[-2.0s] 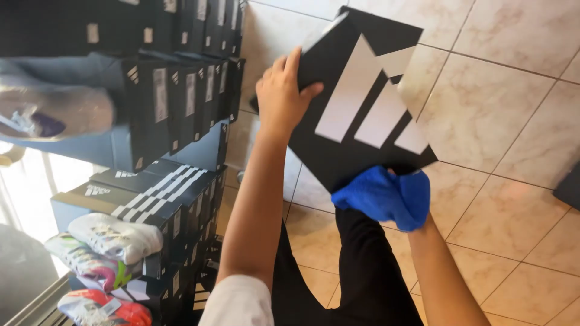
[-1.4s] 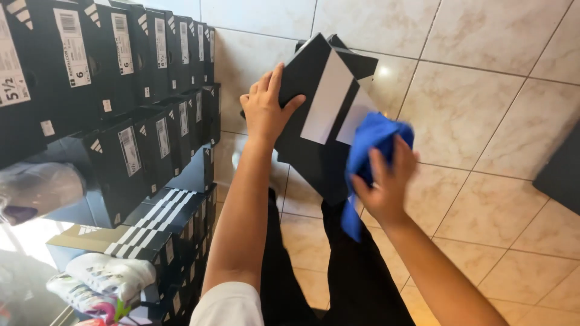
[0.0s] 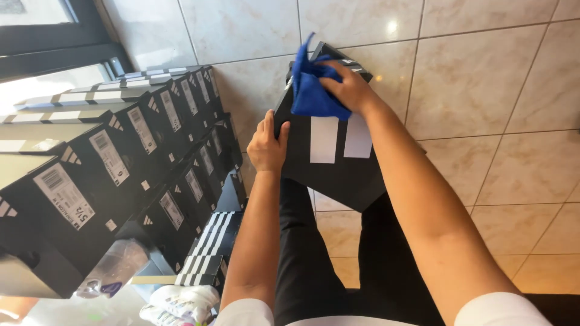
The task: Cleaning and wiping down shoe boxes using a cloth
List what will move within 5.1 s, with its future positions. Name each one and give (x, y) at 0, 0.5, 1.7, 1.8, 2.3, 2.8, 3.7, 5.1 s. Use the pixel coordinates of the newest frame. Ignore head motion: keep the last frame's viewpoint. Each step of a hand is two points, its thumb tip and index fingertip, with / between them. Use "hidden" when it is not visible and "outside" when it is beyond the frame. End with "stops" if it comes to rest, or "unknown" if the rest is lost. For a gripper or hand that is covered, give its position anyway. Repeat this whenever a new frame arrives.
blue cloth: (314, 88) (350, 109) (360, 149) (344, 168) (380, 209) (326, 194) (320, 205) (229, 226)
black shoe box with white stripes: (340, 136) (344, 140) (358, 142) (359, 139) (358, 137) (338, 148) (321, 145) (252, 216)
left hand: (287, 124)/(270, 111) (281, 124)/(273, 112) (297, 121)/(288, 112) (295, 120)/(287, 112) (295, 116)/(287, 107) (318, 217)/(321, 198) (307, 191)/(312, 184) (222, 253)/(223, 231)
right hand: (325, 85)/(323, 70) (330, 138)/(339, 112) (339, 176)/(348, 154) (333, 192)/(341, 166) (385, 219)/(384, 204) (339, 211)/(328, 199) (340, 150)/(375, 104) (244, 246)/(227, 235)

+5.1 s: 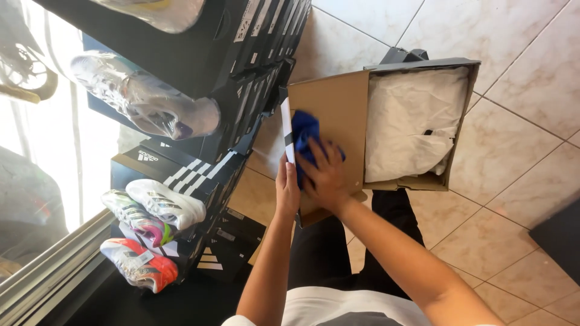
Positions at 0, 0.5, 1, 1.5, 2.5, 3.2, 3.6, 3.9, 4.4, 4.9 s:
blue cloth: (306, 140) (313, 143) (321, 162) (452, 251) (390, 230) (333, 188) (334, 179) (337, 171) (284, 154) (255, 144)
black shoe box with white stripes: (381, 131) (378, 119) (386, 120) (436, 121) (331, 183) (272, 163) (273, 158) (272, 152) (237, 137) (222, 131)
left hand: (290, 160)/(291, 144) (293, 161)/(289, 141) (307, 165)/(299, 143) (419, 102)/(418, 62) (294, 179)/(274, 166) (260, 157)/(249, 155) (261, 151)/(250, 145) (255, 147)/(248, 143) (243, 137)/(223, 129) (249, 152)/(241, 137)
right hand: (306, 166)/(302, 147) (310, 169)/(307, 151) (321, 188)/(318, 175) (439, 232)/(432, 211) (381, 219)/(380, 203) (323, 184)/(327, 175) (327, 172)/(331, 166) (327, 164)/(333, 162) (280, 145)/(280, 146) (248, 136)/(257, 130)

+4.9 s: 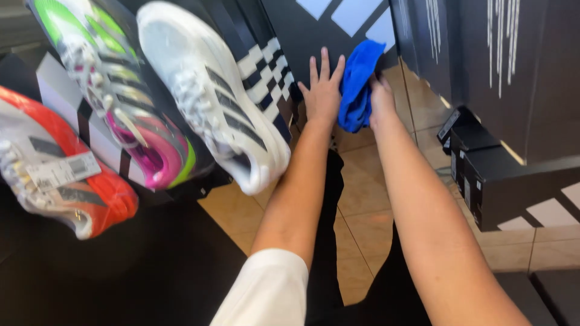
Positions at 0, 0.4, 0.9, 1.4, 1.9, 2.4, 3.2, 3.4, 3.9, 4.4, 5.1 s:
blue cloth: (359, 86) (399, 209) (457, 230) (438, 227) (414, 239) (405, 192) (374, 114) (384, 140) (428, 209) (457, 209) (447, 233)
black shoe box with white stripes: (526, 197) (526, 197) (543, 182) (512, 171) (407, 176) (381, 116) (337, 18) (331, 53) stops
black shoe box with white stripes: hidden hidden (537, 147) (537, 147) (537, 147) (537, 147) (537, 147) (537, 147) (537, 147) (506, 144) (451, 159)
left hand: (335, 88)/(344, 59) (414, 153)/(419, 149) outside (579, 166)/outside (418, 172)/(404, 142) (356, 93)/(339, 67) (365, 88)/(353, 63) (368, 92)/(357, 62) (517, 183)/(528, 173) (565, 137)/outside (479, 171)/(489, 125)
right hand: (368, 70)/(372, 67) (400, 190)/(394, 184) (482, 219)/(462, 214) (476, 223)/(456, 218) (431, 212)/(429, 205) (420, 160)/(421, 166) (389, 64)/(389, 66) (406, 113)/(401, 108) (457, 190)/(435, 188) (484, 195)/(467, 191) (465, 211)/(460, 204)

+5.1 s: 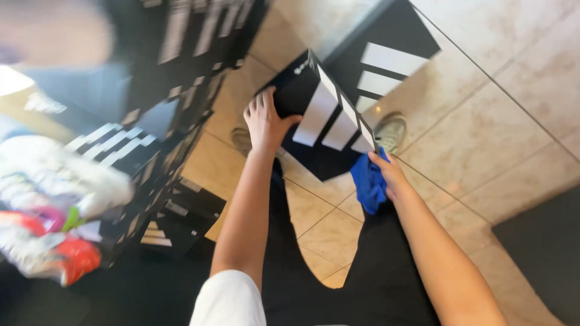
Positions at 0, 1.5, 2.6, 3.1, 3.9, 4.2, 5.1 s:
blue cloth: (370, 181) (194, 152) (321, 158) (373, 155) (368, 118) (470, 206) outside
black shoe box with white stripes: (322, 118) (125, 99) (47, 57) stops
black shoe box with white stripes: (385, 56) (385, 56) (385, 56) (385, 56) (394, 40) (499, 90) outside
left hand: (302, 121)/(272, 87) (93, 78)/(41, 62) (161, 117)/(115, 109) (372, 78)/(385, 66) (386, 3)/outside (491, 50)/outside outside
right hand: (370, 154)/(372, 149) (178, 118)/(189, 119) (318, 129)/(320, 127) (371, 126)/(369, 131) (397, 101)/(385, 110) (511, 168)/(490, 164) outside

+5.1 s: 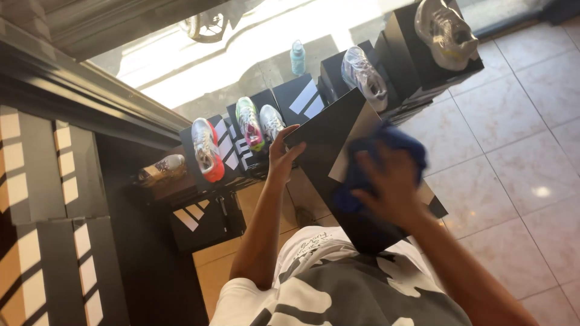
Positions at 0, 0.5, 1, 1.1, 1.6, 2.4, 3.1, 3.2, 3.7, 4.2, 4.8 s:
blue cloth: (381, 163) (335, 177) (331, 194) (348, 209) (393, 226) (362, 172) (330, 165) (327, 160) (325, 159) (327, 142) (336, 129)
black shoe box with white stripes: (362, 172) (370, 162) (366, 158) (359, 155) (335, 135) (310, 109) (306, 109) (303, 104) stops
white sneaker with black stripes: (272, 122) (272, 122) (272, 122) (272, 122) (272, 122) (272, 122) (272, 122) (272, 122) (272, 128) (276, 104) (296, 88)
left hand: (307, 145)/(297, 126) (313, 133)/(305, 111) (315, 125)/(310, 103) (306, 125)/(300, 104) (285, 112)/(276, 92) (300, 105)/(266, 105) (291, 115)/(271, 105) (285, 113)/(271, 102) (288, 143)/(272, 131) (293, 121)/(276, 107) (312, 107)/(296, 96)
right hand: (360, 195)/(365, 160) (333, 201)/(319, 178) (330, 219)/(319, 201) (353, 236)/(346, 216) (410, 190)/(394, 195) (346, 146)/(353, 155) (333, 151)/(331, 157) (330, 145)/(330, 152) (317, 152)/(321, 152) (319, 140)/(321, 136) (331, 123)/(331, 118)

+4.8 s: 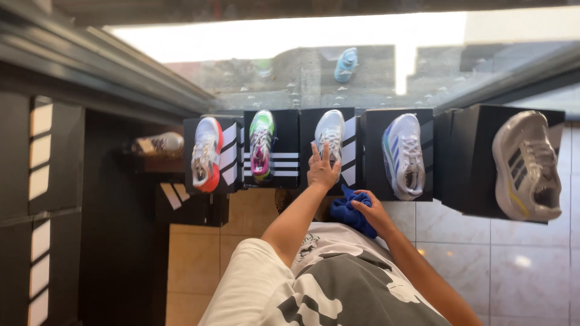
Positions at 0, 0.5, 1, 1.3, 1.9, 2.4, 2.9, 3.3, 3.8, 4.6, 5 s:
blue cloth: (352, 211) (301, 191) (264, 190) (277, 171) (364, 199) (371, 175) (286, 197) (223, 262) (208, 248) (266, 225) (268, 216)
green and pink sneaker: (262, 145) (262, 143) (267, 141) (266, 157) (322, 195) (323, 197) (233, 190) (218, 180) (222, 198) (229, 228) (172, 224)
left hand: (337, 164)/(326, 144) (268, 164)/(254, 155) (273, 163)/(256, 151) (269, 175)/(257, 157) (280, 198)/(310, 175) (298, 213)/(302, 179) (202, 226)/(207, 188) (192, 252)/(175, 208) (197, 266)/(194, 240) (179, 274)/(169, 229) (151, 298)/(124, 253)
right hand: (349, 203)/(351, 193) (298, 179)/(301, 167) (264, 183)/(271, 173) (282, 161)/(291, 146) (359, 219)/(376, 171) (351, 221)/(364, 177) (287, 247)/(290, 216) (200, 296)/(186, 283) (205, 295)/(197, 286) (254, 229)/(247, 178) (250, 263)/(252, 246)

